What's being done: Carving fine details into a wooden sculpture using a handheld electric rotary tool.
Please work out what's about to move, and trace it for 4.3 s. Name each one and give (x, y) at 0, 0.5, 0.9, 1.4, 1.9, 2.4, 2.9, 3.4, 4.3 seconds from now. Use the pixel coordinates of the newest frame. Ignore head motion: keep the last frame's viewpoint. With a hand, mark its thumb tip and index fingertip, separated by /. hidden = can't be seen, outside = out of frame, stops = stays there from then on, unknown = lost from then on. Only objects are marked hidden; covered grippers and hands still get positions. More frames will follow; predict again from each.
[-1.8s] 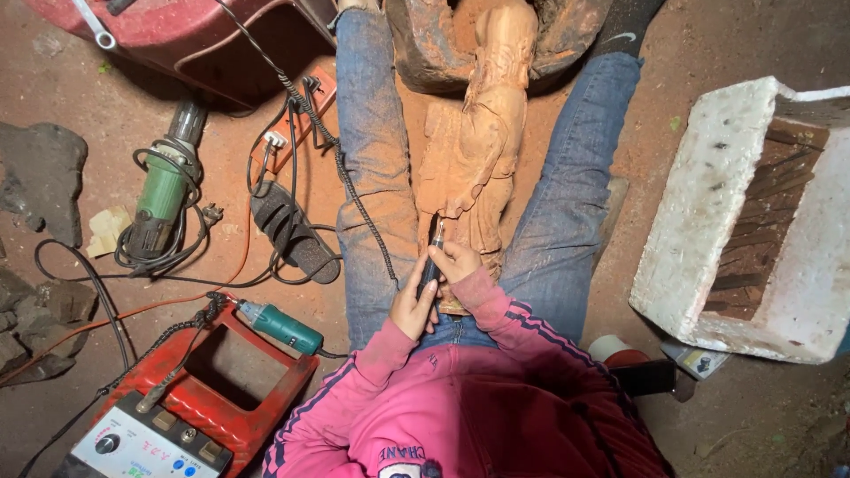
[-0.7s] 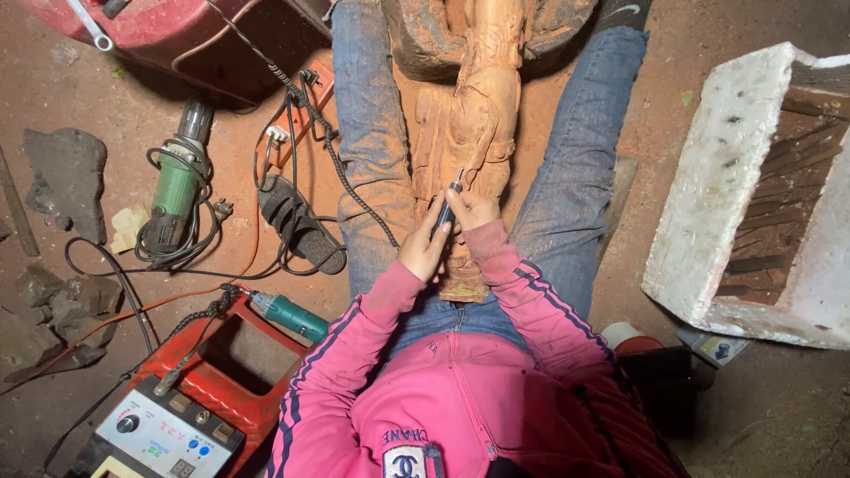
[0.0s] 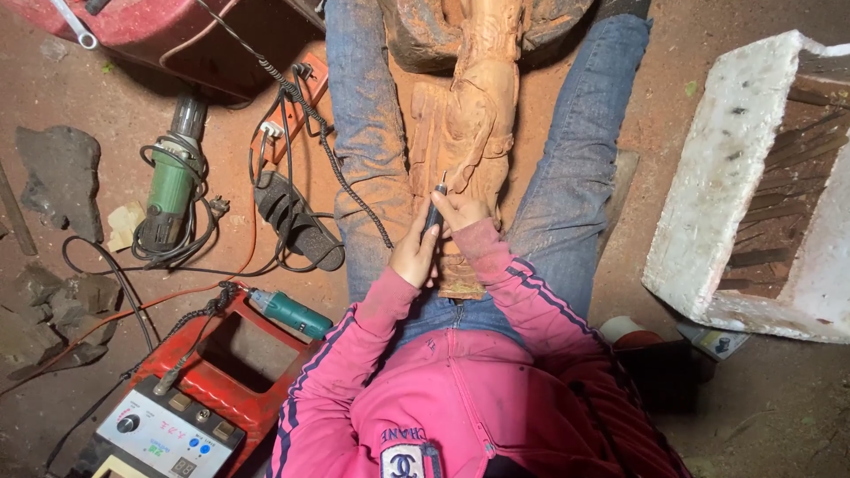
left hand: (432, 228)/(429, 199) (431, 228)/(430, 198) (436, 234)/(429, 201) (441, 235)/(426, 203) (438, 237)/(427, 205) (429, 235)/(425, 200) (422, 218)/(427, 184) (427, 217)/(430, 181) (424, 227)/(422, 190)

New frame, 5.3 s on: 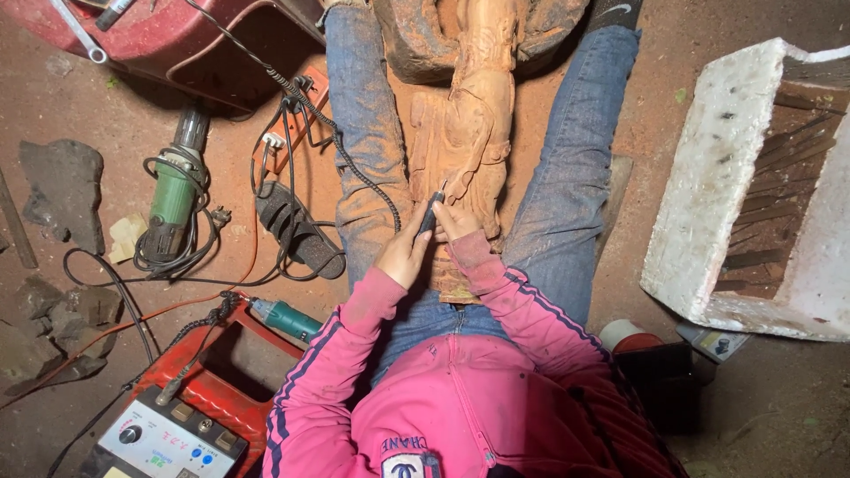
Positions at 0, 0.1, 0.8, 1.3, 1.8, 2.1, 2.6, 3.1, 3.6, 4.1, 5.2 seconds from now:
black rotary carving handpiece: (428, 220) (428, 220) (430, 212) (434, 207) (431, 212) (425, 229) (431, 242) (446, 218) (447, 217) (447, 221) (443, 224)
left hand: (426, 235)/(426, 200) (428, 234)/(430, 198) (429, 225)/(434, 189) (434, 220)/(440, 185) (430, 225)/(435, 193) (423, 246)/(427, 209) (431, 254)/(429, 222) (451, 233)/(456, 195) (453, 230)/(454, 192) (458, 237)/(453, 199) (442, 240)/(443, 207)
right hand: (440, 204)/(430, 218) (440, 204)/(429, 216) (440, 196)/(430, 206) (446, 189)/(435, 199) (438, 196)/(425, 203) (431, 209)/(421, 220) (434, 220)/(435, 237) (452, 198)/(443, 212) (449, 201)/(443, 210) (449, 202)/(443, 214) (446, 205)/(441, 221)

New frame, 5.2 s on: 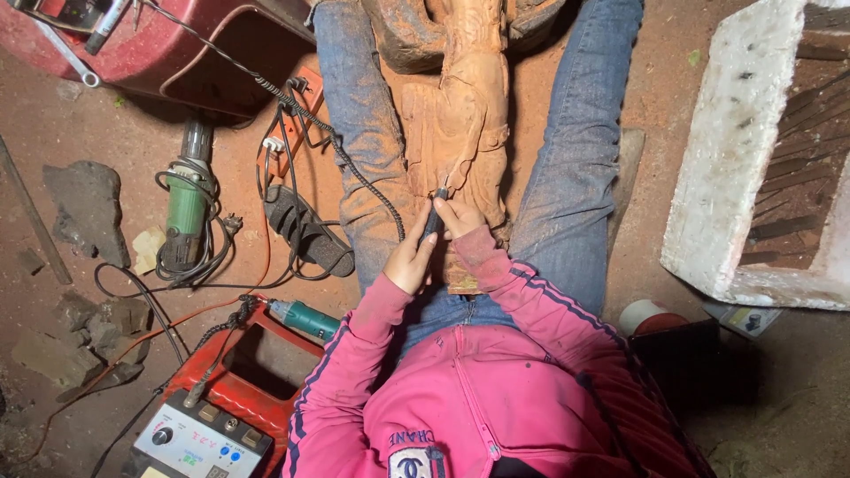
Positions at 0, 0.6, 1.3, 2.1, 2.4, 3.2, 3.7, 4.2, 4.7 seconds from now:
black rotary carving handpiece: (433, 220) (435, 228) (440, 238) (441, 238) (436, 219) (435, 218) (441, 228) stops
left hand: (430, 238)/(430, 204) (436, 242)/(427, 210) (443, 255)/(427, 222) (440, 254)/(430, 223) (438, 232)/(433, 197) (435, 229)/(426, 196) (444, 240)/(427, 208) stops

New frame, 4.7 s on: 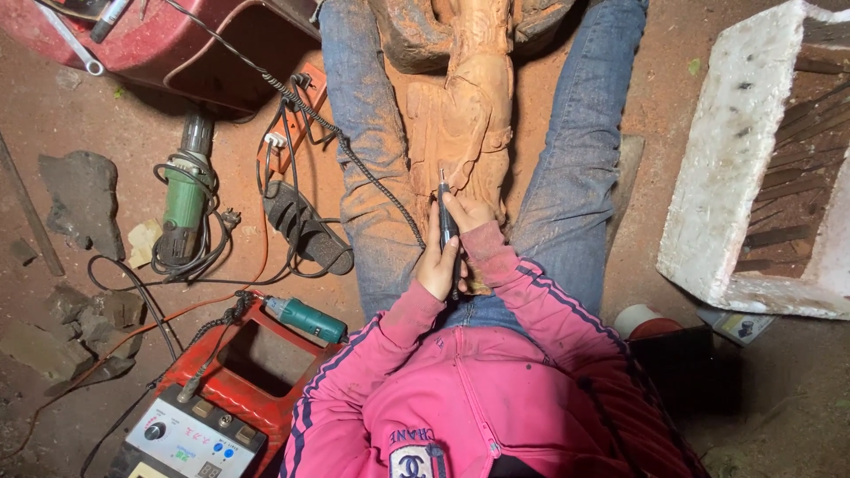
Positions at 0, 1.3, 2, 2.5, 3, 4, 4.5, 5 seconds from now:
black rotary carving handpiece: (448, 226) (438, 219) (441, 219) (437, 223) (445, 230) (453, 200) (454, 204) (438, 230)
left hand: (452, 241)/(432, 206) (437, 240)/(430, 205) (442, 238)/(433, 204) (439, 241)/(429, 206) (446, 250)/(427, 209) (446, 236)/(425, 194) (442, 246)/(420, 199) (441, 266)/(405, 209)
right hand: (445, 193)/(448, 218) (446, 197)/(441, 214) (447, 198)/(443, 215) (442, 200)/(439, 218) (446, 201)/(455, 176) (464, 165)/(468, 134) (467, 169)/(467, 175) (460, 176)/(447, 184)

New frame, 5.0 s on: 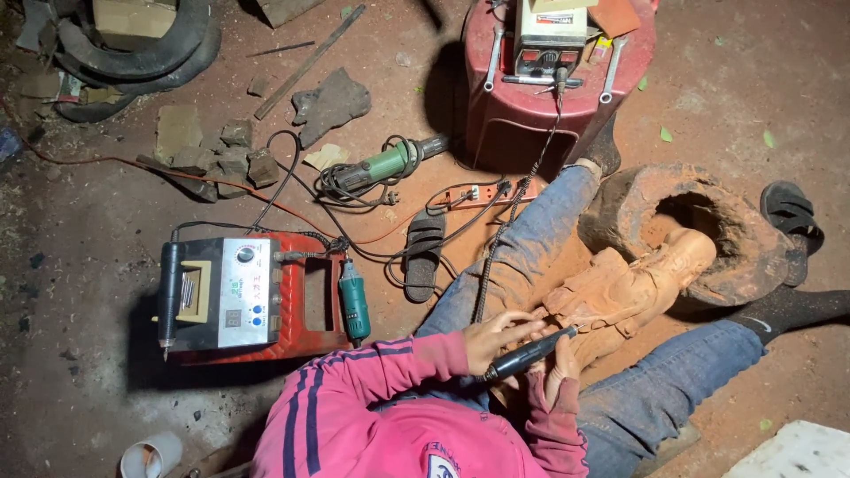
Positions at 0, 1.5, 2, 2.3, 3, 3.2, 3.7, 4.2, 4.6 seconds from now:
black rotary carving handpiece: (527, 355) (526, 342) (521, 337) (527, 336) (523, 335) (525, 333) (528, 333) (507, 356) (486, 389)
left hand: (518, 381)/(540, 324) (546, 353)/(563, 350) (547, 350)/(563, 347) (551, 350)/(567, 347) (547, 348)/(562, 344) (547, 347)/(560, 342) (544, 348)/(557, 343) (525, 372)/(538, 366) (502, 407)/(515, 402)
right hand: (567, 339)/(551, 333) (555, 332)/(537, 336) (547, 335)/(532, 339) (554, 334)/(538, 337) (549, 331)/(535, 333) (551, 330)/(537, 331) (552, 328)/(538, 331) (535, 346)/(521, 349) (506, 366)/(495, 377)

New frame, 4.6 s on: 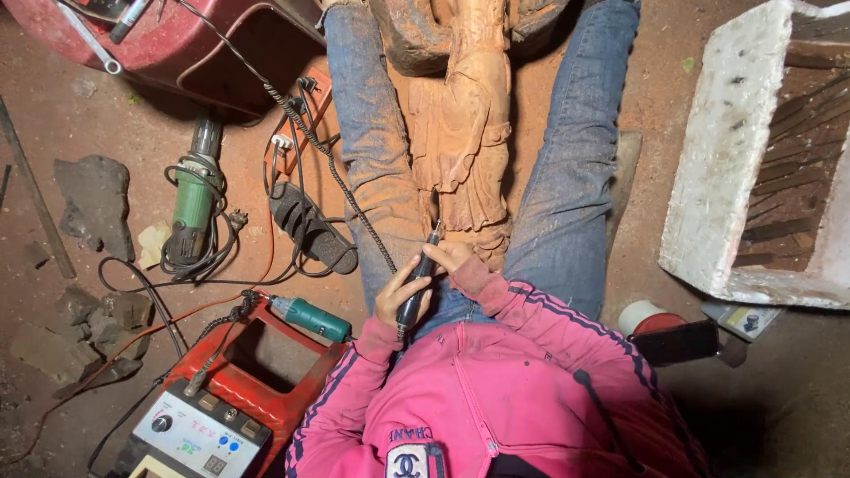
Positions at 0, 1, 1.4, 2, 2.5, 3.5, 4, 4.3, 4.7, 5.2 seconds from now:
black rotary carving handpiece: (417, 285) (437, 248) (439, 249) (446, 238) (444, 239) (448, 202) (456, 191) (452, 196) stops
left hand: (430, 290)/(431, 279) (441, 265)/(429, 230) (444, 261)/(430, 227) (450, 251)/(431, 214) (453, 253)/(431, 218) (449, 220)/(439, 182) (457, 206)/(446, 168) (455, 214)/(444, 179) stops
right hand: (424, 247)/(427, 262) (423, 208)/(442, 227) (420, 207)/(441, 226) (435, 194)/(438, 213) (426, 197)/(433, 218) (446, 177)/(458, 203) (453, 163)/(464, 188) (450, 170)/(461, 195) (446, 171)/(460, 197) (444, 174)/(457, 199)

